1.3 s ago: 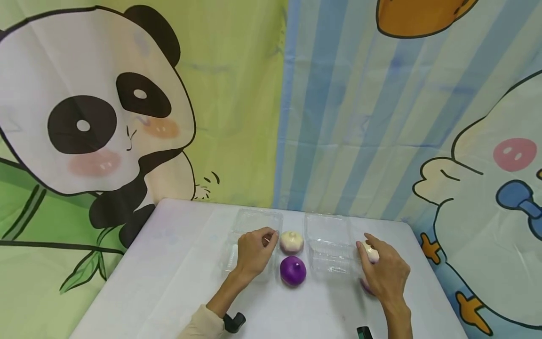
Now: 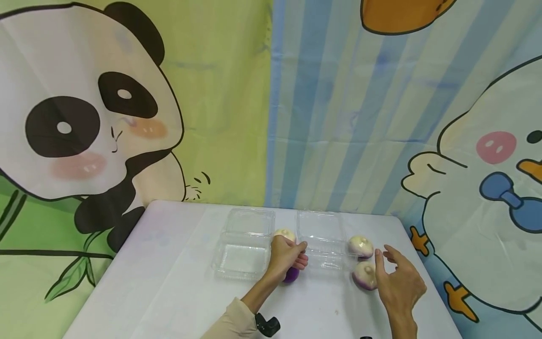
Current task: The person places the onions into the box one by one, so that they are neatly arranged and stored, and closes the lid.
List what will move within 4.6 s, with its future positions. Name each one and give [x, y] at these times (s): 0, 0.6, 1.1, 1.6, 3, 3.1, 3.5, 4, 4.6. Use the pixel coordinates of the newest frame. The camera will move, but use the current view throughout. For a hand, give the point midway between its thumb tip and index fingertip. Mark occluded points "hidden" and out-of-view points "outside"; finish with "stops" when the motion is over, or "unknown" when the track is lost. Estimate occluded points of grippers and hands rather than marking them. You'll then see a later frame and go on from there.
left hand: [303, 249] [302, 257] [303, 262] [304, 264] stops
right hand: [382, 250] [382, 252] [381, 256] [381, 258] [371, 267] [371, 267] [370, 268] stops

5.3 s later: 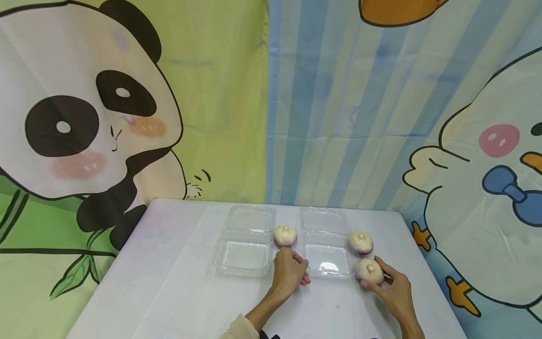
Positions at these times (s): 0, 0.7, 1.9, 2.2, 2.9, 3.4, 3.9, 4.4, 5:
white and purple onion: [369, 272] [370, 272] [377, 273] [378, 272] [381, 271] [378, 267] [376, 266] [374, 264] [372, 263]
right hand: [368, 270] [368, 270] [375, 269] [377, 269] [380, 267] [379, 263] [376, 262] stops

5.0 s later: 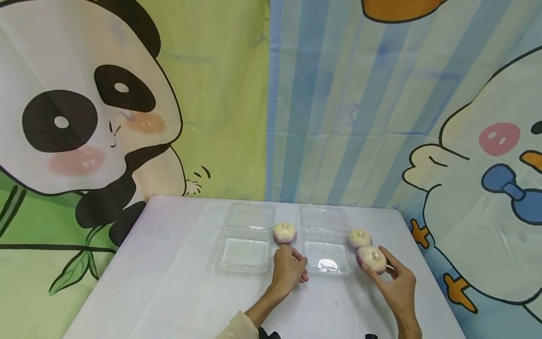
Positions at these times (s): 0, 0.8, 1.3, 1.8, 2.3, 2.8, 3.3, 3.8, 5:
white and purple onion: [371, 260] [370, 260] [366, 259] [361, 257] [354, 255] [351, 255] [346, 253] [340, 253] [327, 254]
right hand: [372, 257] [371, 257] [366, 257] [361, 254] [354, 253] [351, 253] [346, 252] [340, 252] [326, 251]

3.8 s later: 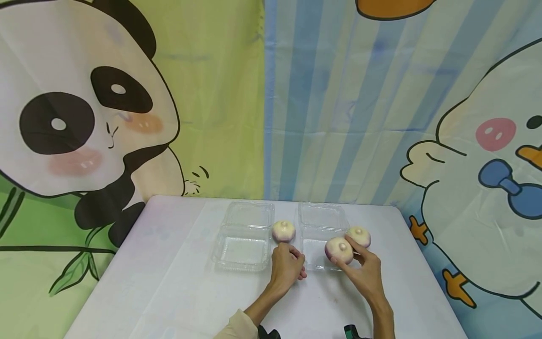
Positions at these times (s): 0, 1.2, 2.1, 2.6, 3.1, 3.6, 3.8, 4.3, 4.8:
white and purple onion: [339, 250] [325, 251] [321, 251] [317, 250] stops
right hand: [338, 249] [324, 249] [319, 249] [315, 250] stops

